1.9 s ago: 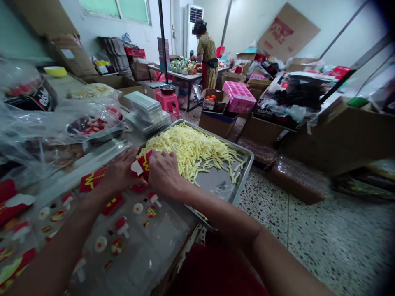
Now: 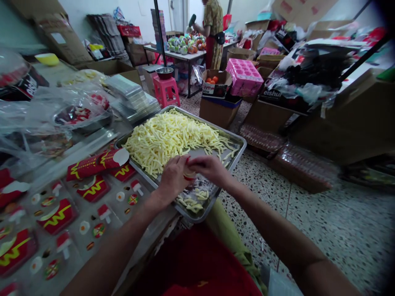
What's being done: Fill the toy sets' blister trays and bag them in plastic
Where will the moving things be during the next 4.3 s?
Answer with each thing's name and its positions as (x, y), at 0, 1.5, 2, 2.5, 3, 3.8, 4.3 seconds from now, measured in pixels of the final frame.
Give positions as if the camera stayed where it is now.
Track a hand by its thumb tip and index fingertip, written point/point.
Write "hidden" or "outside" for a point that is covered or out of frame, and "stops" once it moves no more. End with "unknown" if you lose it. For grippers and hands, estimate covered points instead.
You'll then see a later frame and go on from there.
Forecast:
red toy fry carton: (189, 171) (178, 173) (188, 173) (189, 176) (197, 175) (142, 178) (153, 167)
left hand: (192, 176)/(190, 157) (188, 184)/(181, 155) (192, 182)/(186, 157) (194, 186)/(188, 164) (196, 171)/(195, 160) (158, 180)/(141, 163) (167, 173)/(151, 154)
right hand: (193, 167)/(189, 168) (226, 166)/(223, 168) (208, 156)/(210, 154) (204, 162)/(207, 162) (197, 171)/(195, 178) (205, 154)/(199, 153) (203, 155)/(200, 151)

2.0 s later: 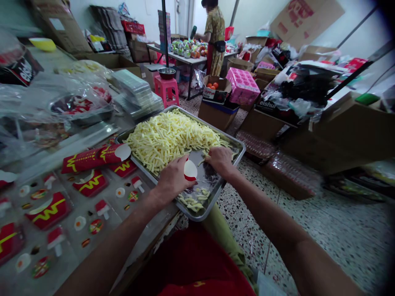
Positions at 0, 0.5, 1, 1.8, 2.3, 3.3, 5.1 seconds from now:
red toy fry carton: (189, 172) (190, 175) (198, 174) (145, 174) (156, 164) (164, 172) hidden
left hand: (193, 181)/(188, 156) (194, 185)/(189, 164) (197, 170)/(196, 160) (161, 177)/(144, 159) (169, 171)/(154, 151) (172, 176)/(162, 157) unknown
right hand: (208, 157)/(210, 155) (205, 162)/(208, 162) (198, 171)/(197, 177) (205, 154)/(200, 153) (204, 156)/(201, 151) (170, 173)/(167, 177) unknown

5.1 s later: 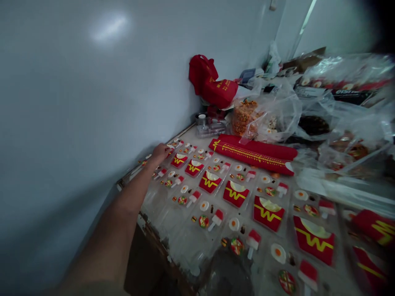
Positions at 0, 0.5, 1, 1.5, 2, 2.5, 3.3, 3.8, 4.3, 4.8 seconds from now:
short stack of nested red fry cartons: (376, 228) (376, 228) (376, 228) outside outside stops

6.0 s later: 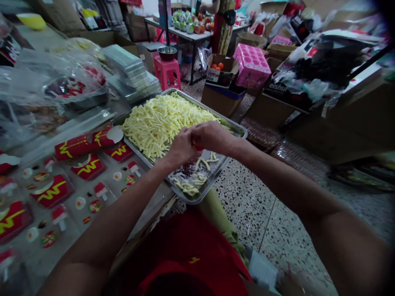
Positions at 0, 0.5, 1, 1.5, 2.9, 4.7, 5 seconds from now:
red toy fry carton: (197, 142) (180, 136) (178, 154) (187, 153) (127, 185) hidden hidden
left hand: (198, 151)/(198, 134) (188, 145)/(180, 120) (181, 164)/(178, 139) (191, 162)/(187, 143) (144, 187)/(118, 164) unknown
right hand: (200, 141)/(196, 143) (202, 136)/(204, 138) (205, 162)/(205, 163) (188, 144)/(185, 144) (129, 181)/(130, 181) (126, 159)/(141, 160) (125, 142)/(136, 140)

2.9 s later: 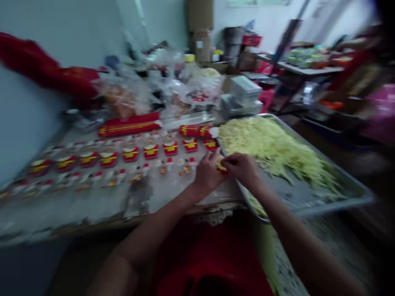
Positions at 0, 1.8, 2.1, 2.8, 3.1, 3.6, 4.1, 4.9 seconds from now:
red toy fry carton: hidden (212, 133) (212, 133) (214, 126) (222, 138) (248, 151) (249, 167) (273, 174)
short stack of nested red fry cartons: (197, 132) (197, 132) (197, 132) (191, 126) (196, 127) stops
right hand: (226, 163)/(223, 163) (234, 148)/(238, 154) (232, 137)/(236, 139) (220, 127)/(222, 129) (234, 139)/(233, 144) (274, 162)/(284, 171) (278, 176)/(279, 178) unknown

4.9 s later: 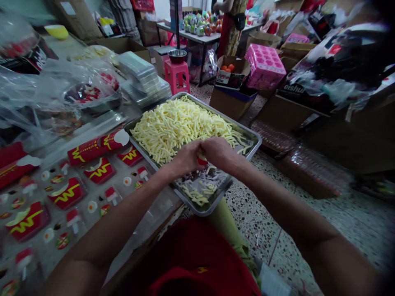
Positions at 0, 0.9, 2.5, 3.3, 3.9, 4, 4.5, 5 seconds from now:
red toy fry carton: (201, 160) (158, 144) (179, 153) (154, 158) (157, 160) (157, 164) (165, 160) (170, 163)
left hand: (203, 163)/(204, 146) (169, 154)/(157, 131) (188, 159)/(182, 140) (168, 167)/(156, 143) (171, 171)/(161, 146) (170, 173)/(159, 148) (178, 170)/(168, 145) (182, 173)/(173, 148)

